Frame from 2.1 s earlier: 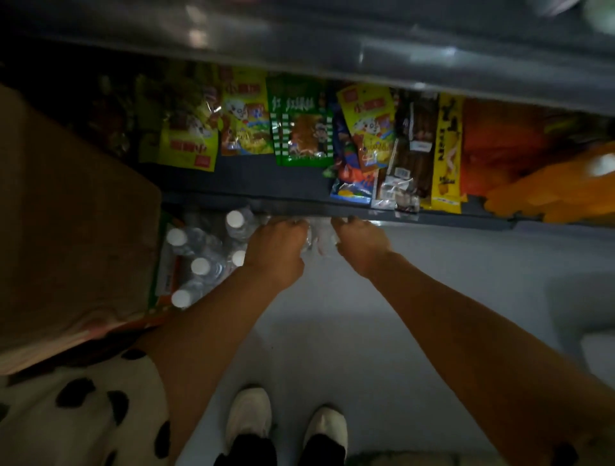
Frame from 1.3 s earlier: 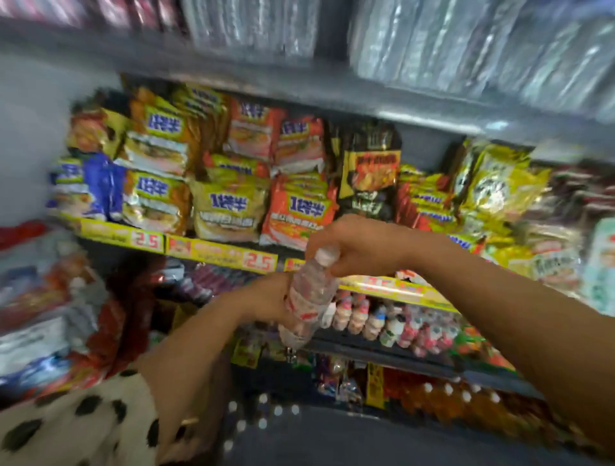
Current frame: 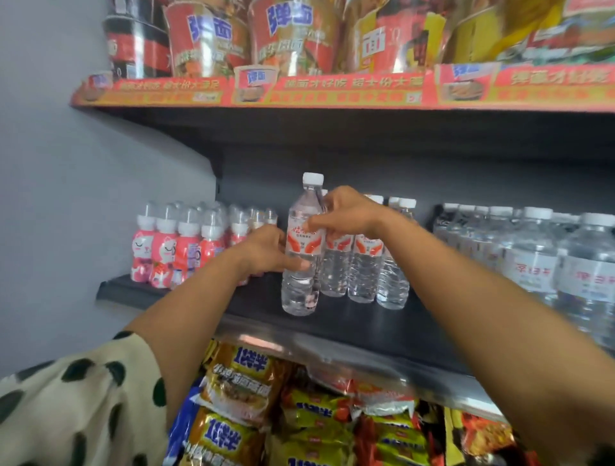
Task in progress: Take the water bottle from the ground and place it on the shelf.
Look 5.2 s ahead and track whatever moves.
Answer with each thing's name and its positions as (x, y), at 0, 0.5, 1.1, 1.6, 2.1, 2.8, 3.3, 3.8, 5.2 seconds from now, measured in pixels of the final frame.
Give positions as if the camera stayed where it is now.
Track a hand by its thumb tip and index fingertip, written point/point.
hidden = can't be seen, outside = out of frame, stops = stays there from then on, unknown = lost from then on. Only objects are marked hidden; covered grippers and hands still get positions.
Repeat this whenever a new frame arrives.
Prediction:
left hand: (308, 268)/(302, 257) (298, 285)/(296, 269) (294, 286)/(292, 275) (293, 287)/(286, 273) (311, 384)/(312, 363) outside outside outside outside
right hand: (309, 225)/(315, 222) (301, 235)/(314, 230) (306, 245)/(318, 237) (314, 255)/(321, 254) (350, 382)/(355, 335) outside outside outside outside/(410, 451)

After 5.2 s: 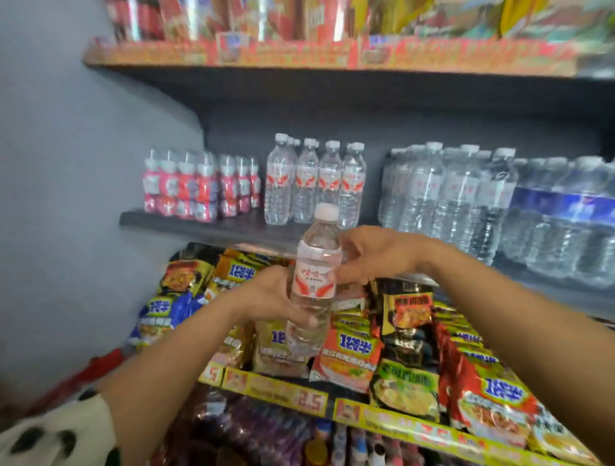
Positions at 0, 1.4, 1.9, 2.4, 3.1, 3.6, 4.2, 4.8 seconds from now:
clear water bottle with red-and-white label: (314, 281) (311, 183) (304, 181) (301, 180) stops
left hand: (311, 329)/(320, 300) (309, 215)/(299, 204) (300, 208)/(288, 202) (296, 207)/(284, 199) (295, 213)/(297, 204) (326, 304)/(324, 289) outside outside
right hand: (324, 281)/(326, 265) (312, 187)/(318, 183) (307, 187)/(309, 184) (304, 187)/(306, 186) (325, 210)/(325, 194) (347, 297)/(343, 276) outside outside

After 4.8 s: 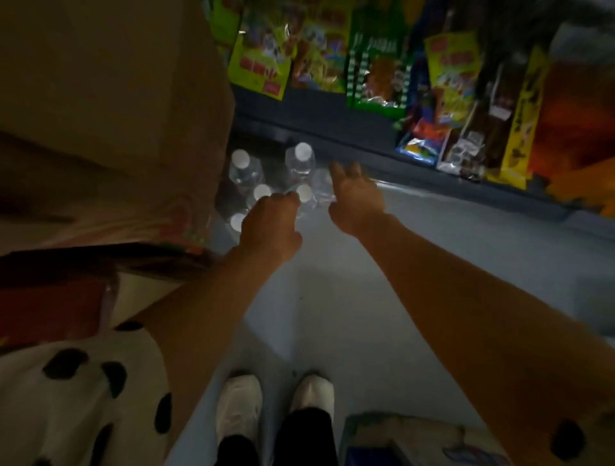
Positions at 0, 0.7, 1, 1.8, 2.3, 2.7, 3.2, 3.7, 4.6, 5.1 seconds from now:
clear water bottle with red-and-white label: (324, 186) (369, 189) hidden hidden hidden hidden hidden hidden hidden hidden
left hand: (296, 230)/(294, 201) (336, 223)/(335, 180) unknown
right hand: (337, 204)/(335, 162) (385, 172)/(376, 143) unknown

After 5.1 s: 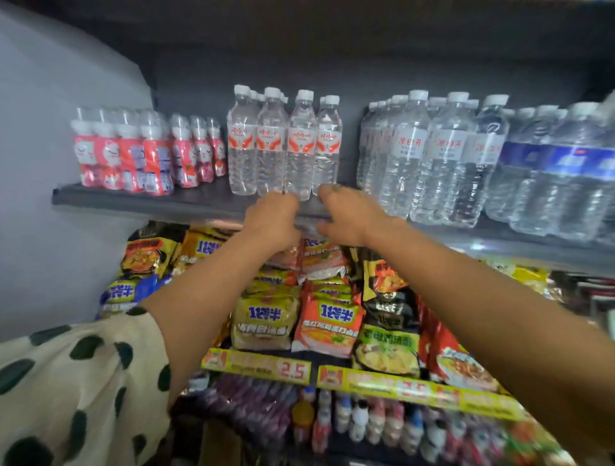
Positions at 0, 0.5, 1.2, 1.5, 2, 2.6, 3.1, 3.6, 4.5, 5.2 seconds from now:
clear water bottle with red-and-white label: hidden outside outside outside outside outside (293, 298) (330, 127) (336, 153) (330, 151)
left hand: (297, 230)/(293, 212) (308, 446)/(308, 421) outside outside outside outside (316, 346)/(310, 310) (345, 165)/(335, 149) (328, 199)/(318, 188) (320, 186)/(315, 184)
right hand: (316, 223)/(324, 199) (325, 453)/(329, 406) outside outside outside (341, 450)/(321, 432) (305, 293)/(308, 253) (333, 125)/(341, 105) (335, 173)/(339, 161) (332, 171)/(333, 158)

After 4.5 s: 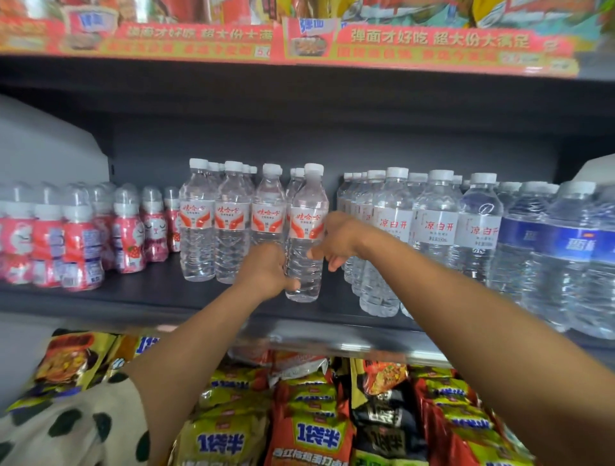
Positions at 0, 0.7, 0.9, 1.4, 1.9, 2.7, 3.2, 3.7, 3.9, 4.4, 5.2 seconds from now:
clear water bottle with red-and-white label: outside outside outside outside outside outside outside outside outside outside (164, 207)
left hand: (300, 288)/(287, 275) (291, 268)/(284, 266) (289, 269)/(283, 265) (267, 362)/(268, 341) outside outside outside outside outside outside (176, 240)/(176, 222)
right hand: (307, 256)/(311, 240) (304, 251)/(306, 234) (304, 252)/(306, 232) (300, 358)/(304, 312) outside outside outside outside outside outside (171, 195)/(183, 194)

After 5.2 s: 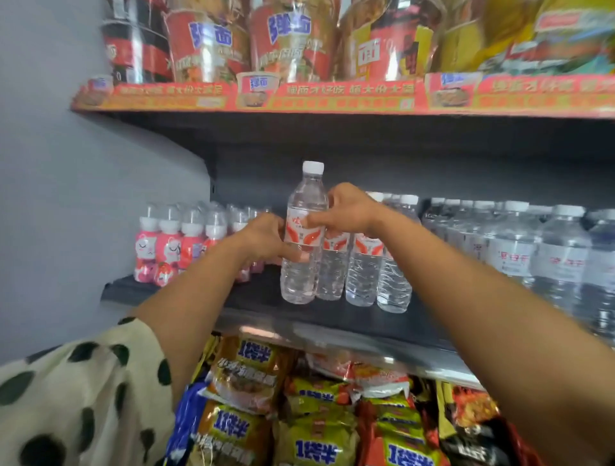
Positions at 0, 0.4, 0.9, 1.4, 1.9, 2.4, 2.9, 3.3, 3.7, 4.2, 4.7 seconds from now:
clear water bottle with red-and-white label: (304, 233) (300, 248) (300, 248) (301, 247) (294, 234) stops
left hand: (306, 261)/(303, 245) (301, 270)/(299, 255) (297, 279)/(299, 269) (301, 280)/(290, 261) (338, 354)/(328, 322) outside outside outside outside outside outside
right hand: (305, 222)/(314, 221) (298, 236)/(303, 231) (301, 254)/(315, 255) (305, 256)/(319, 257) (370, 358)/(371, 319) outside outside outside outside outside outside

